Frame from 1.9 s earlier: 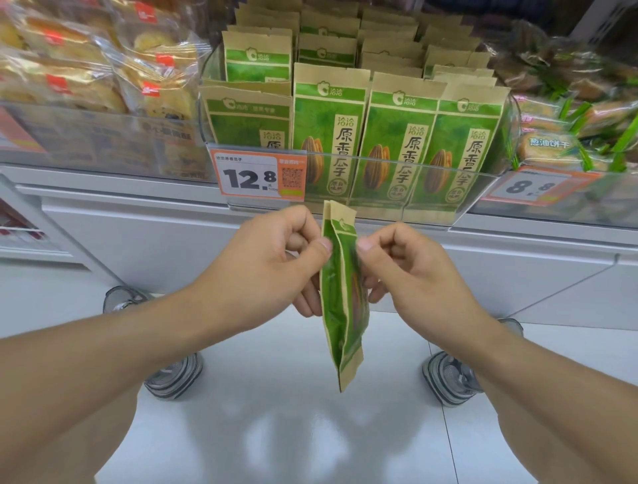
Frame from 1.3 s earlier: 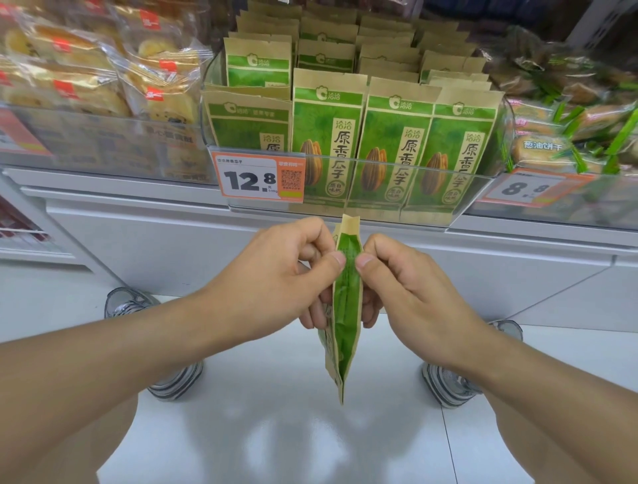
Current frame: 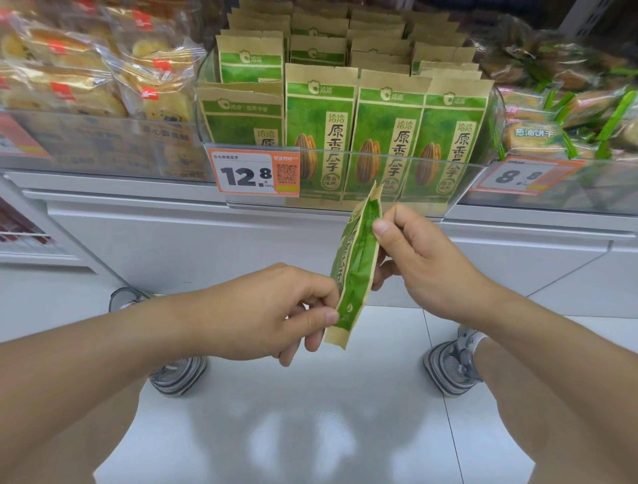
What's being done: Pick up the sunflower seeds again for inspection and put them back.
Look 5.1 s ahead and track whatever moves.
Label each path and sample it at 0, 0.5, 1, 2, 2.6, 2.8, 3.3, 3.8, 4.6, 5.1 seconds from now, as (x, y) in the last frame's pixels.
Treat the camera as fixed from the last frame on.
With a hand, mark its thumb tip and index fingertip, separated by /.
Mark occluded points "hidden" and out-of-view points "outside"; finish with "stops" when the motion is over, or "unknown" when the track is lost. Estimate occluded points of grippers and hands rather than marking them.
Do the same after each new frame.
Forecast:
green sunflower seed packet: (356, 264) (325, 295) (308, 289) (313, 298) (304, 272) (304, 273) (295, 270) (317, 258) (328, 281) (325, 260)
left hand: (332, 311)/(316, 326) (346, 318)/(335, 288) (305, 240)/(330, 261) (346, 223)/(351, 258) (314, 198)/(319, 238) (307, 215)/(327, 244) (298, 198)/(328, 227) (302, 197)/(343, 230) (314, 319)/(331, 266) (312, 300)/(322, 255)
right hand: (377, 221)/(377, 244) (338, 261)/(350, 284) (334, 266)/(370, 263) (338, 254)/(338, 254) (300, 322)/(306, 266) (307, 323)/(299, 268) (294, 334)/(303, 237) (303, 323)/(317, 223) (343, 257)/(352, 233) (352, 302)/(346, 265)

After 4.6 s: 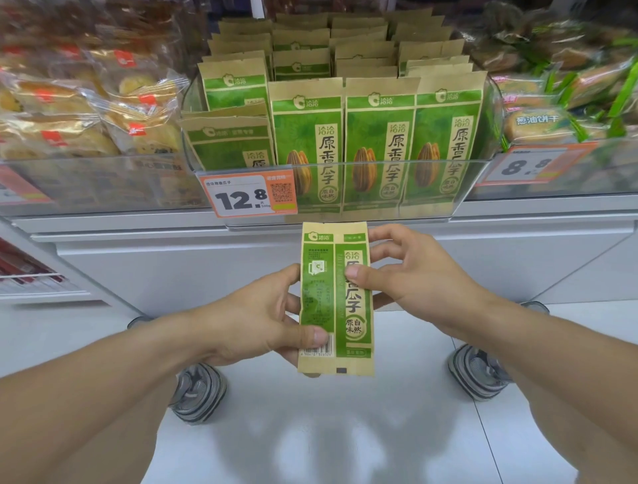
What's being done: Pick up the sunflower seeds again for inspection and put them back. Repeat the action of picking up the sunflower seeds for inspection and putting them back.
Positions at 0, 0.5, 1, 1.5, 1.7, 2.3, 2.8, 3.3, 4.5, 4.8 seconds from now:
green sunflower seed packet: (336, 297) (330, 276) (326, 262) (302, 248) (328, 243) outside (208, 84) (218, 80) hidden hidden
green sunflower seed packet: (235, 84) (235, 84) (235, 84) (235, 84) (235, 84) (235, 84) hidden hidden (242, 95) (246, 95)
left hand: (325, 339)/(337, 281) (321, 319)/(327, 271) (313, 294)/(300, 261) (329, 237)/(325, 261) (334, 252)/(329, 241) (205, 132)/(175, 97) (202, 125)/(131, 58) (216, 129)/(147, 52) (234, 121)/(218, 119) (224, 121)/(217, 123)
right hand: (348, 272)/(356, 244) (363, 318)/(353, 278) (361, 320)/(351, 269) (315, 306)/(330, 245) (332, 270)/(352, 193) (253, 11)/outside (228, 60)/(230, 58) (253, 42)/(254, 34) (243, 71)/(261, 60) (244, 71)/(265, 63)

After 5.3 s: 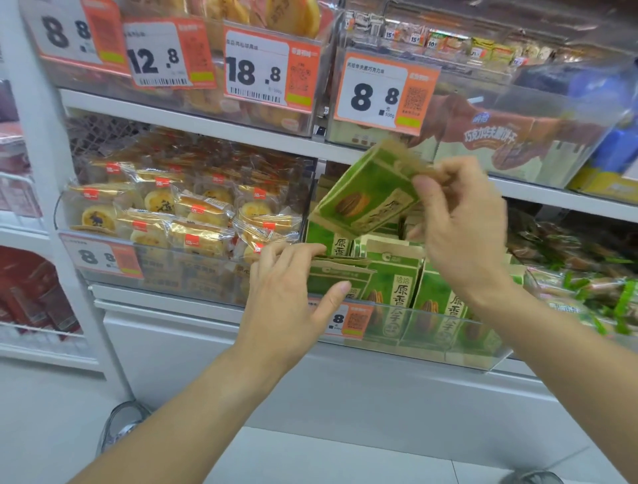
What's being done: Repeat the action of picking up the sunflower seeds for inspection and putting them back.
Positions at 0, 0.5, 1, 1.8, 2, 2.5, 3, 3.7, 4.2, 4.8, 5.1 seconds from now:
green sunflower seed packet: (371, 192) (423, 392) (412, 435) (406, 385) (403, 383) (411, 387) (402, 413) outside (430, 467) (414, 437) (414, 433)
left hand: (345, 279)/(323, 247) (434, 350)/(416, 342) (404, 393)/(396, 394) (407, 422)/(388, 379) (397, 419)/(386, 379) (417, 414)/(398, 381) (400, 380)/(389, 377) (415, 426)/(417, 438) outside/(416, 476) (416, 470)/outside (416, 468)/outside
right hand: (421, 174)/(429, 183) (467, 335)/(470, 346) (435, 383)/(437, 410) (428, 462)/(407, 393) (438, 476)/(410, 396) (444, 414)/(421, 374) (424, 411)/(431, 365) (435, 413)/(410, 416) (426, 389)/(411, 409) (434, 482)/(403, 395) outside/(401, 390)

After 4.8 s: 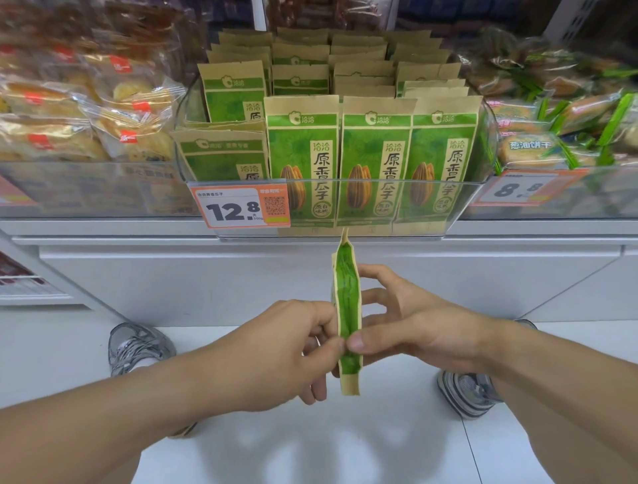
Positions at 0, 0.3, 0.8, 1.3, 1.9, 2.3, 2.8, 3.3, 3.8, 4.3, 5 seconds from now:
green sunflower seed packet: (347, 311) (347, 307) (345, 309) (345, 304) (331, 301) (315, 320) (316, 328) (314, 323) (318, 313) (318, 311) (348, 271)
left hand: (340, 340)/(330, 357) (339, 338)/(331, 355) (338, 344)/(328, 357) (328, 306)/(319, 306) (311, 248)/(310, 277) (324, 254)/(326, 261) (335, 247)/(350, 327) (325, 243)/(365, 290) (315, 235)/(357, 284) (315, 228)/(337, 275) (374, 306)/(350, 251)
right hand: (352, 348)/(337, 275) (362, 355)/(333, 270) (350, 298)/(349, 266) (355, 301)/(350, 274) (353, 267)/(354, 264) (343, 290)/(350, 287) (347, 270)/(340, 290) (302, 347)/(322, 287) (317, 361)/(306, 279) (312, 370)/(317, 268) (359, 340)/(345, 269)

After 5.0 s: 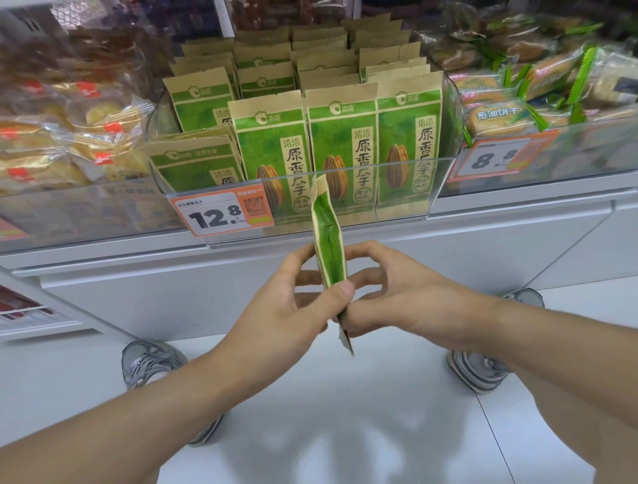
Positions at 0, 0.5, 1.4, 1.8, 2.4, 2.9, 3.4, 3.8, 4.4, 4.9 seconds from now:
green sunflower seed packet: (331, 259) (318, 273) (325, 282) (323, 281) (318, 284) (316, 281) (306, 274) (299, 282) (307, 262) (251, 217)
left hand: (356, 289)/(333, 240) (330, 320)/(334, 259) (302, 272)/(322, 269) (301, 272)/(318, 267) (287, 265)/(312, 277) (284, 259)/(308, 274) (287, 284)/(279, 240) (339, 284)/(300, 242) (322, 277)/(303, 289) (229, 196)/(245, 181)
right hand: (347, 324)/(330, 259) (352, 327)/(325, 259) (348, 312)/(354, 285) (347, 290)/(347, 286) (346, 301)/(344, 281) (360, 316)/(348, 290) (347, 323)/(339, 286) (327, 349)/(320, 296) (331, 295)/(317, 245) (295, 247)/(302, 210)

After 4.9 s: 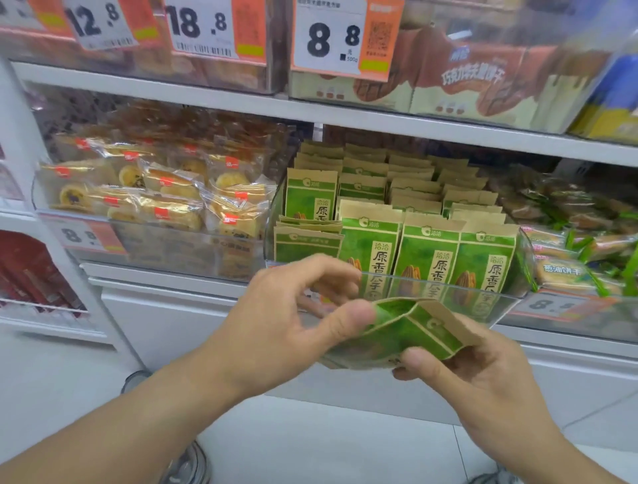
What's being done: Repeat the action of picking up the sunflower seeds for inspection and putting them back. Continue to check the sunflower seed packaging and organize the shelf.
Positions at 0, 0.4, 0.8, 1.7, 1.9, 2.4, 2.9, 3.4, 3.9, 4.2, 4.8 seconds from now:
green sunflower seed packet: (399, 334) (443, 135) (334, 166) (297, 206) (302, 210) (306, 216) hidden hidden hidden hidden hidden
green sunflower seed packet: (310, 196) (310, 196) (310, 196) (310, 196) (310, 196) (310, 196) (312, 195) (320, 202) (319, 195) (316, 179) (435, 138)
left hand: (369, 304)/(364, 283) (296, 255)/(284, 204) (314, 255)/(289, 210) (318, 255)/(287, 199) (309, 251)/(291, 199) (324, 245)/(292, 189) (328, 241)/(303, 222) (329, 237)/(305, 220) (340, 237)/(311, 188) (330, 238)/(304, 206) (264, 217)/(273, 198)
right hand: (418, 364)/(402, 320) (473, 172)/(477, 140) (352, 183)/(370, 175) (321, 193)/(329, 186) (329, 200)/(327, 192) (322, 211)/(320, 214) (319, 187)/(321, 174) (317, 177)/(331, 168) (312, 182)/(330, 177) (314, 162)/(329, 165) (500, 93)/(515, 93)

